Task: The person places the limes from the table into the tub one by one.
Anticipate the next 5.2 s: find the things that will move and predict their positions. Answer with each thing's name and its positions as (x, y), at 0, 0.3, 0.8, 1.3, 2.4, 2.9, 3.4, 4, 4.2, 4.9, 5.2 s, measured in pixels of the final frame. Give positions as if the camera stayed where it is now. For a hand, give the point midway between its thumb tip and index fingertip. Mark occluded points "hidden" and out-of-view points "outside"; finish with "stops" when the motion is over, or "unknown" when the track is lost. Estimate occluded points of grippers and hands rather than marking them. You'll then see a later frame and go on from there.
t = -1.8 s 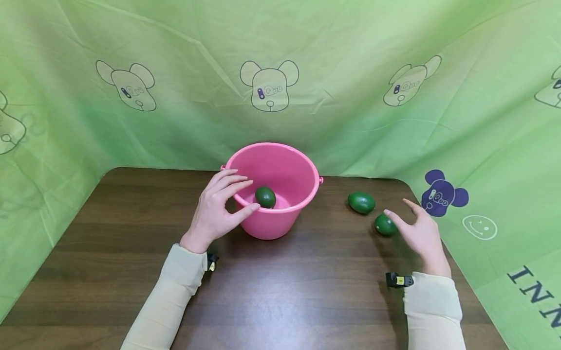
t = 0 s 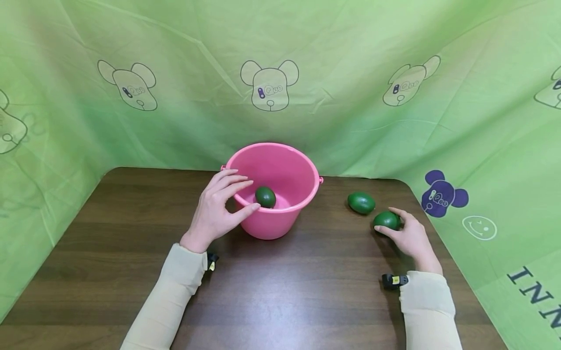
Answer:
green lime: (387, 222) (389, 220) (389, 218) (388, 214) (378, 201) (370, 197) (366, 193) (355, 190) (351, 186) (348, 178) (346, 175)
right hand: (398, 216) (399, 214) (401, 211) (399, 208) (390, 195) (381, 192) (377, 188) (367, 185) (363, 182) (360, 173) (358, 170)

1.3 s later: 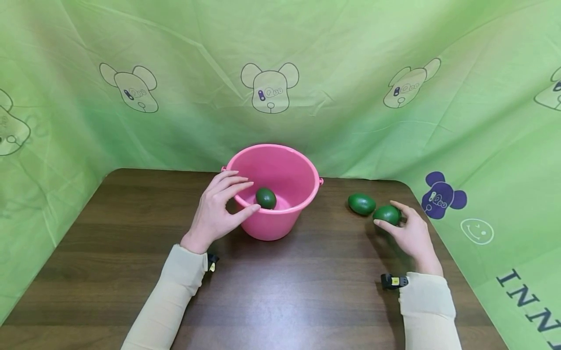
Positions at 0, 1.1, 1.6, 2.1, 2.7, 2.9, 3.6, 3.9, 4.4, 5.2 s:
green lime: (387, 216) (377, 203) (370, 199) (365, 195) (355, 192) (350, 188) (347, 180) (345, 177) (341, 175) (332, 171)
right hand: (399, 210) (390, 197) (381, 194) (377, 190) (367, 187) (363, 184) (360, 175) (358, 173) (355, 171) (347, 169)

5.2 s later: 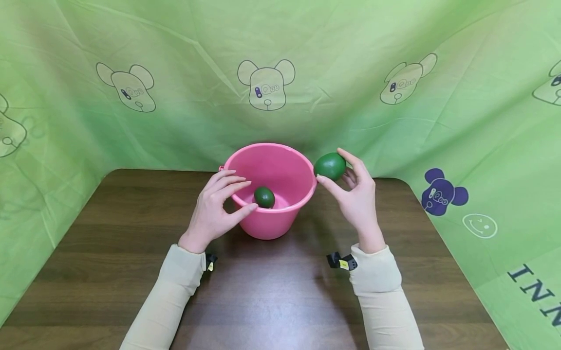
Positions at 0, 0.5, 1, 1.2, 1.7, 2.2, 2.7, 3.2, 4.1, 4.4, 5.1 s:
green lime: (330, 166) (322, 166) (317, 167) (314, 168) (309, 171) (307, 173) (305, 175) (279, 200) stops
right hand: (344, 164) (337, 164) (331, 164) (328, 165) (322, 168) (319, 171) (318, 172) (320, 170) (326, 170) (331, 168) (339, 168)

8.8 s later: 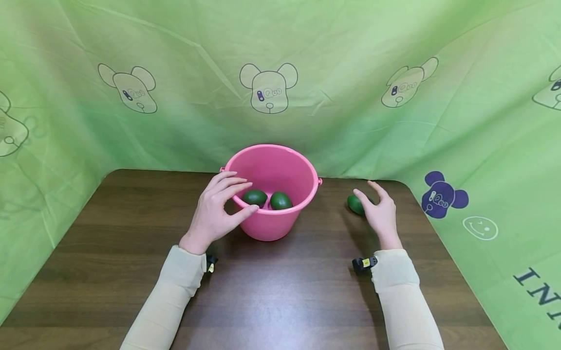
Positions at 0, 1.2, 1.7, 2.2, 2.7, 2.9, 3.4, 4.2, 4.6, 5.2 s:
green lime: (357, 204) (357, 204) (361, 204) (361, 205) (364, 202) (365, 200) (364, 196) (360, 189) (358, 187) (355, 185)
right hand: (377, 184) (377, 194) (374, 196) (373, 197) (376, 194) (378, 192) (376, 188) (372, 182) (370, 181) (367, 179)

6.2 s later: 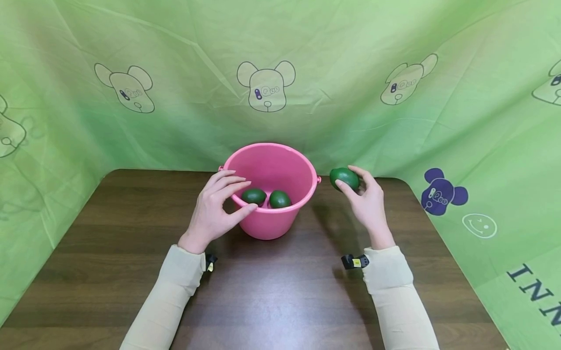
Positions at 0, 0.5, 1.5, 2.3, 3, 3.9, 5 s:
green lime: (345, 179) (341, 176) (335, 170) (323, 164) (309, 166) (298, 165) hidden
right hand: (359, 174) (356, 171) (349, 165) (337, 162) (323, 163) (310, 161) (307, 159)

